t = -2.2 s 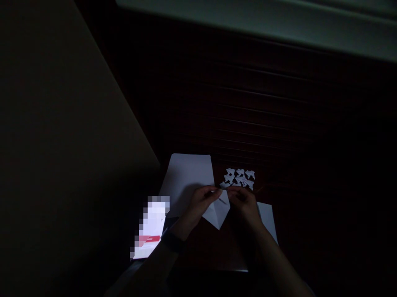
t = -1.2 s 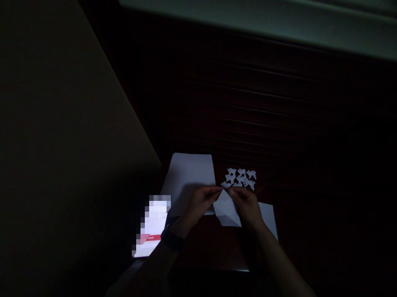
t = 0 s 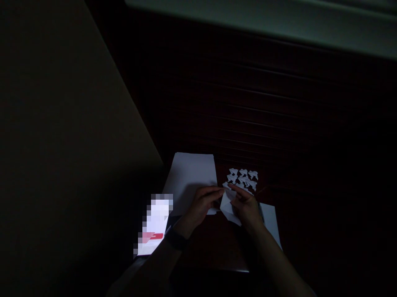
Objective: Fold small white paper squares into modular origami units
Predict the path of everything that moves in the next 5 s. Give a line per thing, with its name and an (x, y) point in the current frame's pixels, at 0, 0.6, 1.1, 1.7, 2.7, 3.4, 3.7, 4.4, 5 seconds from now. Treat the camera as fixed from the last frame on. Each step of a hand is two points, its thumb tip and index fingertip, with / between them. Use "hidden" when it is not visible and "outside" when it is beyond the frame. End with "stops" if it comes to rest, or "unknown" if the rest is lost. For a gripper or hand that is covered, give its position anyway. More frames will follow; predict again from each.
white folded origami paper: (228, 207) (226, 209) (224, 208) (223, 211) (227, 216) (227, 211) (226, 209) (225, 200) (228, 192)
left hand: (223, 192)/(227, 191) (222, 191)/(225, 190) (222, 191)/(225, 190) (223, 192)/(226, 188) (229, 203)/(226, 202) (227, 200)/(226, 198) (225, 198)/(224, 198) (223, 192)/(220, 186) (224, 195)/(221, 184)
right hand: (230, 198)/(229, 185) (233, 198)/(228, 191) (236, 204)/(225, 193) (229, 196)/(227, 194) (230, 196)/(230, 197) (230, 197)/(231, 204) (231, 196)/(232, 203) (232, 198)/(232, 197) (233, 192)/(235, 185)

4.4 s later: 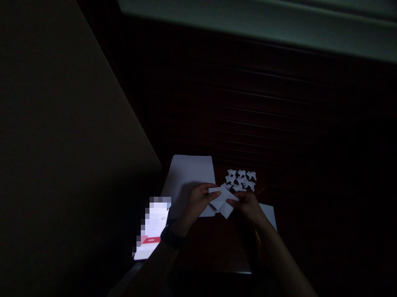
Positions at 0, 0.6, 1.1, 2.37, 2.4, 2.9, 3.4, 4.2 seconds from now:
white folded origami paper: (223, 201) (226, 192) (224, 194) (225, 197) (225, 197) (226, 198) (226, 197) (225, 202)
right hand: (230, 198)/(230, 198) (231, 193)/(233, 186) (231, 198)/(231, 190) (231, 198)/(231, 190) (231, 197)/(231, 190) (231, 200)/(231, 190) (234, 200)/(229, 189) (235, 206)/(230, 200)

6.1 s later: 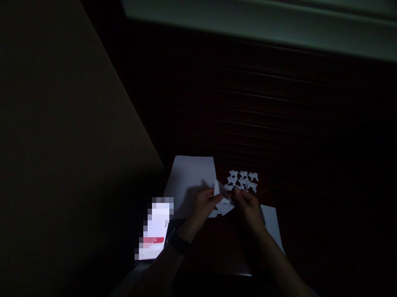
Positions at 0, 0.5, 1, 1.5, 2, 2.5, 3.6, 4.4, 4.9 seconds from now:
left hand: (224, 195)/(224, 196) (223, 196)/(226, 196) (221, 189)/(222, 195) (219, 188)/(223, 189) (220, 191)/(221, 191) (223, 194)/(227, 192) (223, 197)/(228, 193) (223, 195)/(229, 195) (226, 198)/(228, 199)
right hand: (236, 193)/(231, 198) (229, 199)/(231, 201) (231, 198)/(231, 198) (234, 196)/(233, 193) (234, 195)/(232, 191) (234, 196)/(232, 196) (233, 195)/(231, 194) (233, 194)/(231, 190) (231, 204)/(231, 189)

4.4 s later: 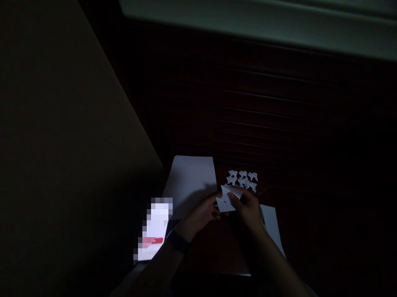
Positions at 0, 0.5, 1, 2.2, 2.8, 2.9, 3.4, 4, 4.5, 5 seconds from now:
white folded origami paper: (228, 199) (229, 201) (230, 201) (229, 198) (227, 200) (227, 201) (227, 207) (225, 207) (226, 210) (227, 206)
left hand: (222, 195)/(229, 195) (225, 198)/(228, 198) (223, 196)/(227, 193) (222, 194)/(223, 190) (221, 198)/(223, 191) (221, 199)/(223, 192) (221, 204)/(224, 196) (221, 205)/(225, 195) (222, 206)/(227, 196) (223, 201)/(227, 194)
right hand: (233, 194)/(231, 189) (231, 204)/(231, 189) (234, 199)/(235, 191) (241, 195)/(239, 186) (239, 197)/(238, 195) (237, 199)/(238, 195) (237, 200)/(236, 195) (236, 203)/(233, 196) (236, 205)/(232, 200) (237, 201)/(233, 200)

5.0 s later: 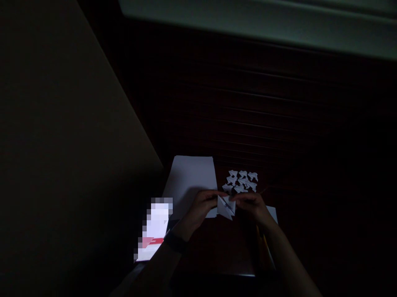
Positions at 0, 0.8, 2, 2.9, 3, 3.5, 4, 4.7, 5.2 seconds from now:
left hand: (222, 201)/(227, 194) (222, 195)/(225, 190) (225, 197)/(225, 201) (228, 203)/(227, 205) (226, 201)/(227, 202) (222, 193)/(223, 196) (222, 190)/(224, 194) (225, 198)/(225, 197) (225, 202)/(226, 205)
right hand: (237, 201)/(233, 200) (232, 198)/(236, 193) (231, 199)/(229, 200) (229, 197)/(229, 202) (230, 197)/(229, 201) (232, 196)/(229, 196) (228, 201)/(226, 197) (232, 199)/(231, 194) (233, 202)/(233, 206)

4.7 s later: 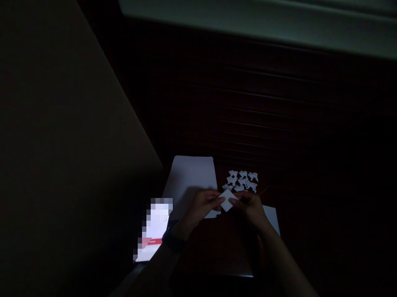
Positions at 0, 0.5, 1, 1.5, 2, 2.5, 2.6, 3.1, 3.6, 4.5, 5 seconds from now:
white folded origami paper: (227, 200) (228, 204) (224, 207) (227, 212) (227, 211) (227, 208) (227, 208) (225, 203) stops
left hand: (225, 198)/(225, 197) (225, 202)/(226, 205) (225, 198)/(224, 200) (227, 208)/(221, 212) (226, 203)/(225, 212) (226, 203)/(227, 210) (226, 202)/(227, 209) (223, 198)/(224, 206) (224, 199)/(225, 207) (225, 198)/(225, 206) (223, 194)/(223, 204)
right hand: (232, 199)/(231, 195) (233, 202)/(233, 206) (229, 203)/(229, 208) (228, 202)/(227, 200) (229, 199)/(228, 201) (229, 200)/(230, 202) (230, 200)/(231, 203) (231, 201)/(232, 204) (232, 199)/(233, 204) (231, 198)/(233, 204) (234, 196)/(232, 201)

